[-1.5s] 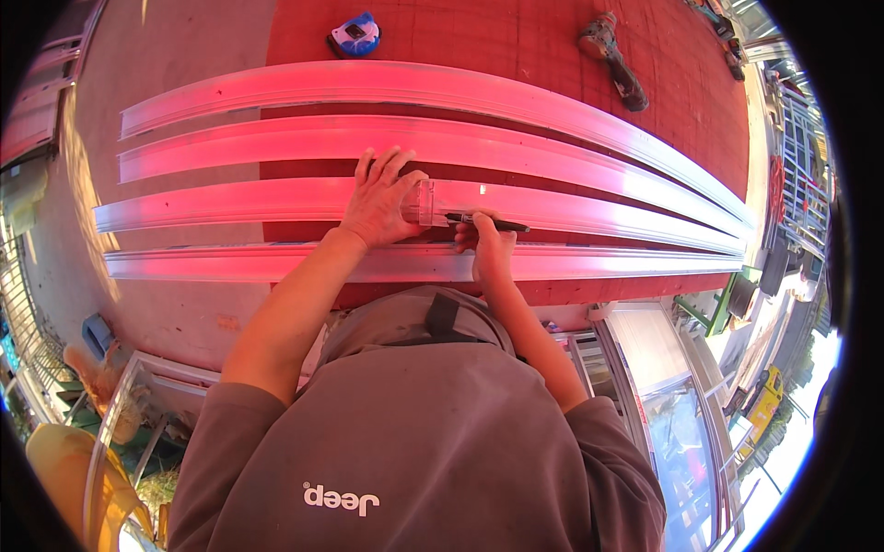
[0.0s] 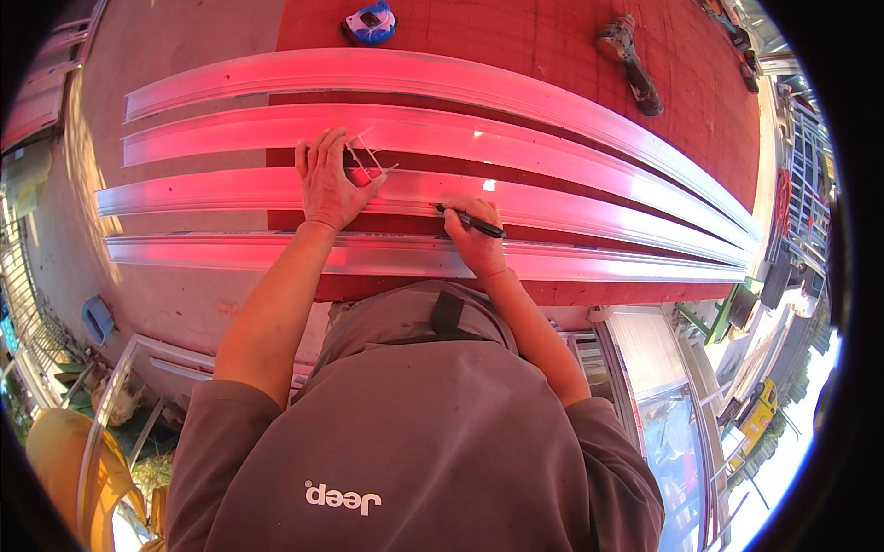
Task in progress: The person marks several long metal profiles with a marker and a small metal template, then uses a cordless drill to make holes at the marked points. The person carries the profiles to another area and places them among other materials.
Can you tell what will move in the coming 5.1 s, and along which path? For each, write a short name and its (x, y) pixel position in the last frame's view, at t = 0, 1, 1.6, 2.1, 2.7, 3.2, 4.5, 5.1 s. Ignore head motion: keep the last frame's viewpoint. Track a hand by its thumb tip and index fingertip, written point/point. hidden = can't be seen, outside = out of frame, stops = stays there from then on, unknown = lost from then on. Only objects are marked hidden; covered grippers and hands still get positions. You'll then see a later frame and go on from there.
black marker pen: (471, 221) (496, 218) (524, 208) (483, 221) (532, 248) (472, 224) (185, 77) (137, 173)
black marker cap: hidden hidden hidden (460, 226) (440, 256) (316, 253) (188, 295) (183, 292)
small metal template: (367, 160) (390, 148) (504, 31) stops
left hand: (382, 177)/(348, 135) (409, 163)/(377, 116) (516, 81)/(489, 27) (404, 102)/(389, 174) (336, 182)/(355, 238) (234, 228)/(260, 256) (170, 287)/(172, 295) (168, 288)/(170, 294)
right hand: (449, 213)/(447, 207) (485, 205)/(472, 202) (518, 185)/(513, 173) (465, 223)/(460, 252) (552, 268)/(510, 259) (459, 240)/(432, 233) (146, 96)/(153, 98) (107, 193)/(110, 188)

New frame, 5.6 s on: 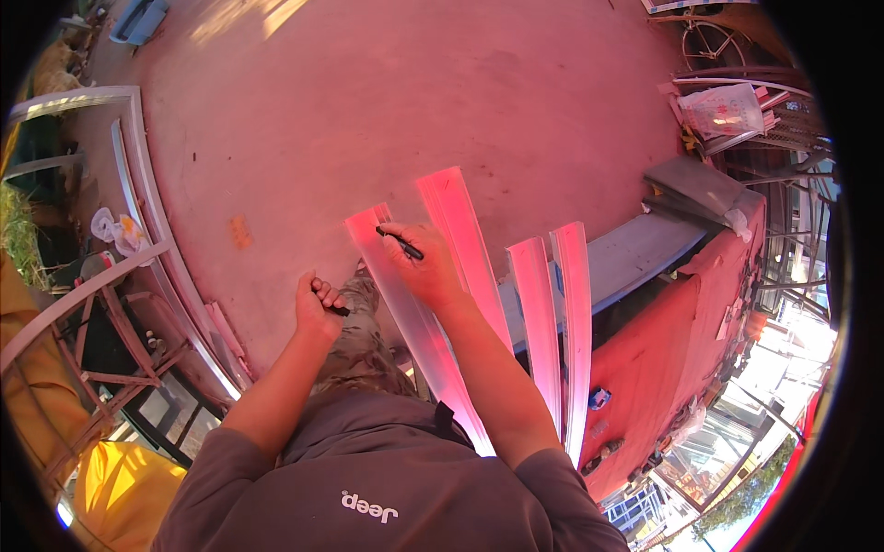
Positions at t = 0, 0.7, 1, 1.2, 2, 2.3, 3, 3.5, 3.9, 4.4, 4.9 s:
black marker pen: (402, 243) (470, 365) (489, 436) (485, 452) (516, 462) (580, 447) (612, 433) stops
black marker cap: (338, 310) (411, 347) (480, 434) (493, 462) hidden hidden hidden hidden hidden hidden hidden
cordless drill: (602, 455) (602, 455) (602, 455) (602, 455) (602, 455) (602, 455) (599, 443) (534, 504) (528, 487) stops
long aluminium profile: (579, 359) (579, 359) (579, 359) (579, 359) (579, 359) (579, 359) (537, 429) (527, 449) (534, 457) stops
long aluminium profile: (546, 366) (546, 366) (546, 366) (546, 366) (546, 366) (546, 366) (518, 441) (512, 462) stops
long aluminium profile: (495, 324) (495, 324) (495, 324) (495, 324) (495, 324) (495, 324) (495, 324) (480, 454) (493, 474) stops
long aluminium profile: (449, 386) (449, 386) (449, 386) (449, 386) (449, 386) (449, 386) (449, 386) (473, 476) (537, 483) stops
left hand: (311, 269)/(313, 287) (381, 301)/(376, 328) (477, 398)/(462, 418) (511, 433)/(491, 447) (526, 463)/(529, 455) (506, 459)/(508, 450) (552, 440)/(563, 429) (526, 453)/(543, 441) (531, 461)/(543, 451) stops
right hand: (389, 240)/(386, 229) (470, 368)/(457, 365) (491, 446)/(490, 437) (495, 471)/(495, 463) (516, 475)/(505, 480) (576, 461)/(575, 454) (589, 455)/(596, 451) (526, 508)/(532, 503) (519, 497)/(523, 494) stops

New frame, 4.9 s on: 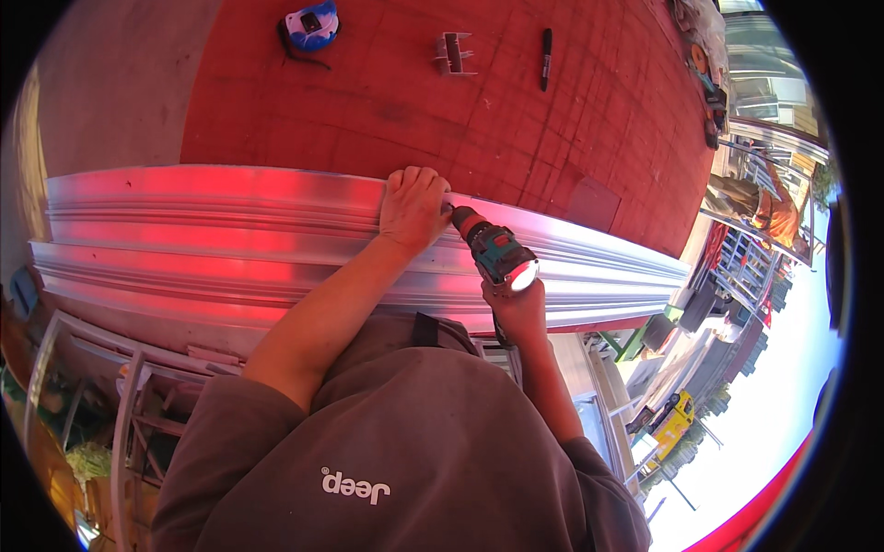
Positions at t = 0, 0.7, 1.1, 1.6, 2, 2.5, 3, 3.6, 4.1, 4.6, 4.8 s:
cordless drill: (497, 251) (478, 231) (477, 226) (477, 230) (475, 230) (468, 218) (465, 244) (456, 242) stops
left hand: (448, 208)/(445, 191) (520, 265)/(533, 263) (522, 261)/(530, 257) (520, 276)/(529, 273) (517, 277)/(525, 275) (509, 261)/(518, 260) (517, 296)/(534, 282) (506, 294)/(521, 282) (499, 288)/(515, 277) stops
right hand: (482, 290)/(495, 269) (498, 295)/(498, 271) (498, 290)/(500, 264) (493, 303)/(497, 274) (486, 300)/(493, 275) (486, 286)/(490, 266) (485, 318)/(491, 288) (478, 312)/(484, 284) (470, 313)/(479, 288) stops

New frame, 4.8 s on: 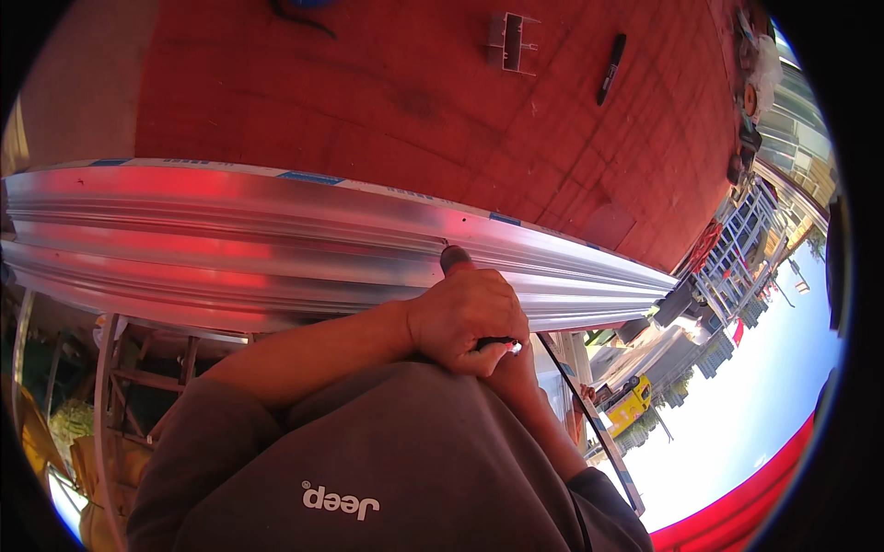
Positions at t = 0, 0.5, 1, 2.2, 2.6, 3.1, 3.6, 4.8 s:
cordless drill: (459, 264) (458, 260) (456, 258) (447, 281) (447, 278) (447, 277) (446, 277) (443, 295)
left hand: (496, 344)/(517, 340) (493, 334)/(516, 338) (490, 332)/(510, 336) (489, 355)/(507, 353) (486, 351)/(506, 350) (486, 349)/(505, 351) (482, 347)/(504, 351) (485, 368)/(500, 364)
right hand: (464, 340)/(476, 317) (463, 336)/(474, 313) (461, 332)/(472, 309) (452, 349)/(465, 324) (457, 345)/(465, 325) (452, 349)/(465, 322) (451, 350)/(465, 321) (450, 355)/(459, 333)

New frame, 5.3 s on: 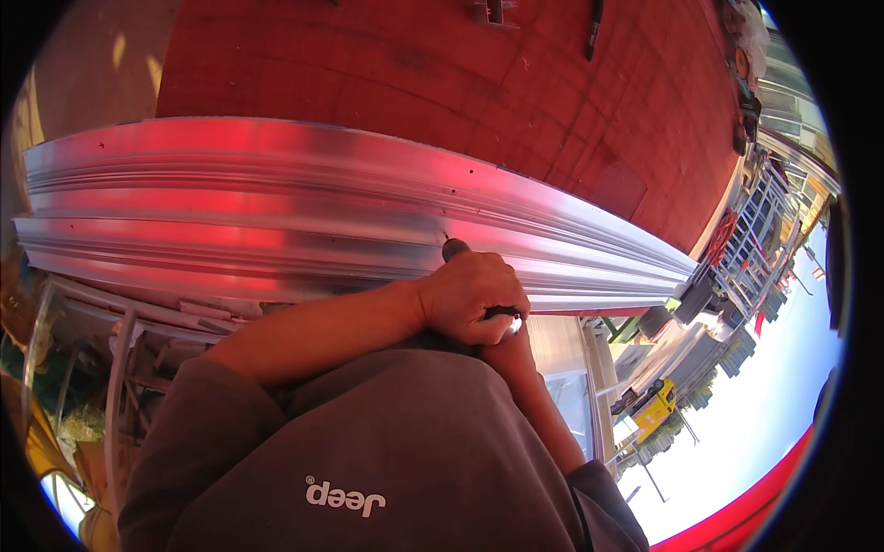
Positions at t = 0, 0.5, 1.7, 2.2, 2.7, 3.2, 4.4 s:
cordless drill: (457, 251) (457, 250) (449, 271) (363, 276) (349, 266) (348, 265) (339, 263)
left hand: (501, 319)/(519, 315) (500, 317)/(520, 311) (488, 344)/(514, 347) (398, 369)/(422, 373) (373, 358)/(392, 363) (373, 355)/(391, 360) (357, 347)/(380, 345)
right hand: (468, 325)/(475, 303) (471, 324)/(480, 303) (456, 338)/(467, 310) (387, 335)/(391, 314) (369, 331)/(386, 306) (372, 331)/(389, 307) (371, 340)/(379, 317)

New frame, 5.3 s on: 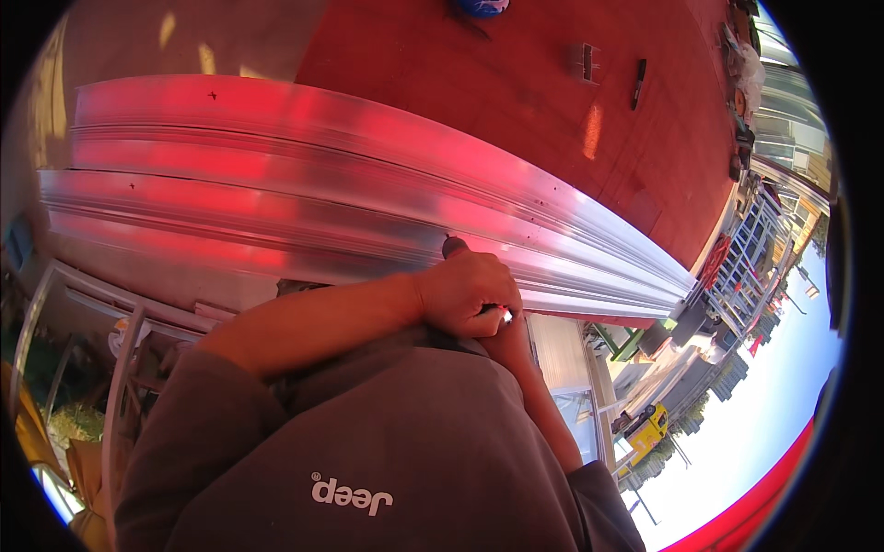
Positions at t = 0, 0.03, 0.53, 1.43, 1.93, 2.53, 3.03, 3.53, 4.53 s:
cordless drill: (456, 248) (455, 248) (444, 268) (440, 266) (443, 263) (451, 256) (501, 307) (482, 320) (472, 298)
left hand: (491, 309)/(512, 310) (493, 312)/(514, 313) (490, 334)/(508, 334) (476, 330)/(494, 333) (489, 325)/(505, 322) (512, 286)/(525, 280) (403, 273)/(410, 233) (381, 276)/(407, 239) (434, 252)/(453, 212)
right hand: (467, 316)/(478, 295) (469, 319)/(480, 297) (457, 335)/(472, 310) (455, 332)/(462, 314) (468, 334)/(475, 306) (502, 319)/(514, 262) (491, 338)/(491, 311) (461, 350)/(469, 332) (458, 334)/(466, 307)

